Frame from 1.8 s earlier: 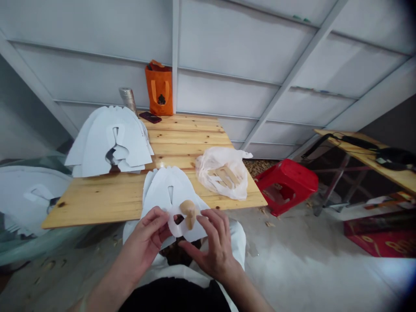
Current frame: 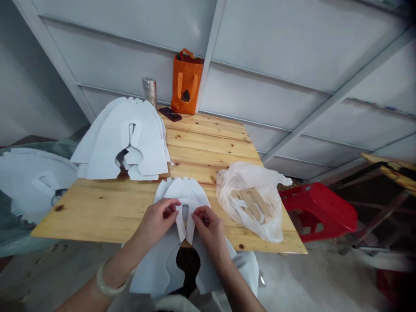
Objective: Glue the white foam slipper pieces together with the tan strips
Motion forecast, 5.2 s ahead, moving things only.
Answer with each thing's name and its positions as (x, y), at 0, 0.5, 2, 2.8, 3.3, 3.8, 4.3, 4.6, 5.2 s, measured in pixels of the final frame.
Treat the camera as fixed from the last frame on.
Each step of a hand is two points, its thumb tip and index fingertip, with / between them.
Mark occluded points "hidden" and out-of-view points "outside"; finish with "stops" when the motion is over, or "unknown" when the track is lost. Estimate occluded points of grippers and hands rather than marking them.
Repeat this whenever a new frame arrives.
left hand: (178, 210)/(181, 205) (178, 211)/(183, 206) (175, 213)/(182, 207) (177, 214)/(183, 208) (177, 207)/(182, 204) (188, 203)/(193, 209) (185, 204)/(193, 211) stops
right hand: (194, 214)/(193, 217) (193, 214)/(192, 218) (192, 217)/(192, 220) (193, 217)/(192, 221) (193, 217)/(191, 220) (195, 214)/(192, 217) (197, 230)/(188, 224) (197, 223)/(190, 223) (197, 231)/(189, 236)

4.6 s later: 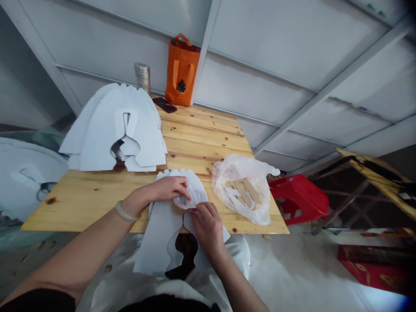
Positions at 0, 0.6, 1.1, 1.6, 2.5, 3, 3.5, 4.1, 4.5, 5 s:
white U-shaped adhesive patch: (185, 199) (185, 205) (184, 208) (184, 209) (183, 209) (185, 210) (186, 212) (184, 210) stops
tan backing paper: (177, 207) hidden hidden (178, 225) (180, 228) (180, 229) (178, 232) (174, 227) stops
left hand: (182, 193)/(191, 201) (181, 192)/(191, 201) (181, 193)/(190, 202) (181, 193)/(190, 202) (182, 198)/(191, 204) (191, 210)/(192, 203) (189, 215)/(192, 202) (189, 214)/(192, 203) (189, 215)/(193, 202) (189, 218)/(193, 203)
right hand: (196, 211)/(189, 211) (196, 218)/(188, 223) (191, 238)/(182, 234) (193, 234)/(186, 226) (191, 229)/(183, 222) (193, 240)/(185, 226) (188, 246)/(180, 237) (191, 234)/(185, 227) stops

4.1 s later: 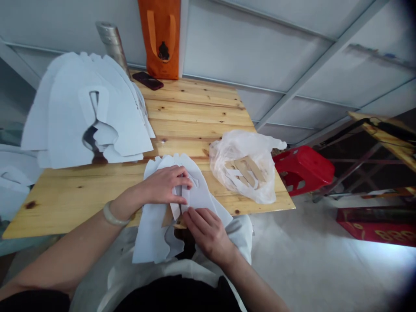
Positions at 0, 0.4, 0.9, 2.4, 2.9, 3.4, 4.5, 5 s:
tan backing paper: (170, 218) (170, 218) (169, 218) (176, 223) (178, 222) (182, 244) (175, 239) (177, 245)
left hand: (186, 202)/(189, 189) (186, 202)/(190, 189) (186, 206)/(190, 189) (186, 206)/(189, 189) (187, 213)/(190, 189) (188, 212)/(191, 188) (165, 203)/(173, 198) (165, 204)/(174, 198)
right hand: (189, 223)/(182, 216) (191, 222)/(182, 217) (188, 222)/(182, 217) (194, 232)/(184, 220) (193, 232)/(183, 224) (177, 287)/(187, 284) (182, 217)/(172, 207) (179, 228)/(168, 215)

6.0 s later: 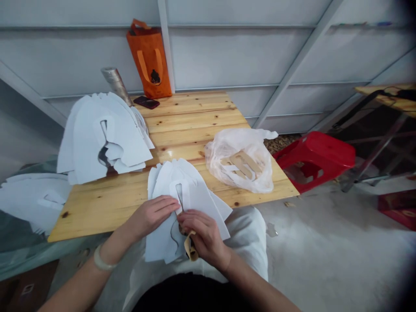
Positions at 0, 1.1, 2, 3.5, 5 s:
white U-shaped adhesive patch: (180, 193) (181, 194) (181, 195) (184, 200) (92, 115)
stack of white foam slipper pieces: (182, 202) (182, 202) (182, 202) (184, 206) (95, 132)
left hand: (172, 211)/(181, 208) (173, 212)/(179, 211) (166, 216)/(181, 218) (169, 226)/(183, 223) (62, 108)/(64, 104)
right hand: (190, 228)/(181, 232) (196, 259)/(190, 261) (189, 245)/(190, 253) (198, 250)/(196, 257) (208, 225)/(204, 227)

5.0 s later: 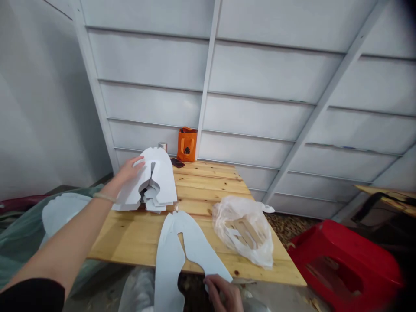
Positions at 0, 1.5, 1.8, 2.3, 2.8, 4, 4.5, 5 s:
white U-shaped adhesive patch: hidden (237, 226) (255, 214) (209, 266) (187, 286) (198, 282) stops
left hand: (143, 164)/(143, 161) (174, 250)/(180, 250) (178, 259)/(189, 254) (193, 255)/(196, 247) (195, 266)/(195, 261) (195, 279)/(201, 272) (193, 282)/(204, 277) (193, 287)/(205, 281)
right hand: (206, 282)/(201, 289) (249, 227)/(242, 220) (266, 212)/(262, 207) (220, 253)/(222, 251) (200, 278)/(199, 285) (199, 273)/(195, 285) (200, 274)/(197, 291) (200, 279)/(201, 298)

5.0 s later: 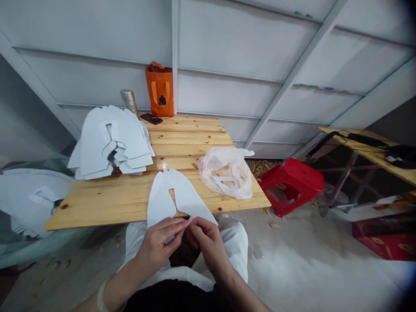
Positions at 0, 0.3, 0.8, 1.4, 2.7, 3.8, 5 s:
white U-shaped adhesive patch: (188, 224) (185, 229) (181, 230) (185, 236) (181, 227) (175, 214) (171, 206)
tan backing paper: hidden (179, 247) (186, 236) (193, 238) (186, 217) hidden hidden
left hand: (182, 230)/(192, 224) (185, 229)/(184, 229) (179, 223)/(177, 229) (177, 231)/(178, 241) (174, 218)/(168, 228) (171, 209)/(165, 201) (165, 202)/(161, 202)
right hand: (188, 223)/(190, 236) (188, 232)/(191, 244) (188, 231)/(190, 242) (192, 224)/(195, 235) (190, 234)/(188, 224) (177, 213)/(189, 207) (181, 201)/(188, 200)

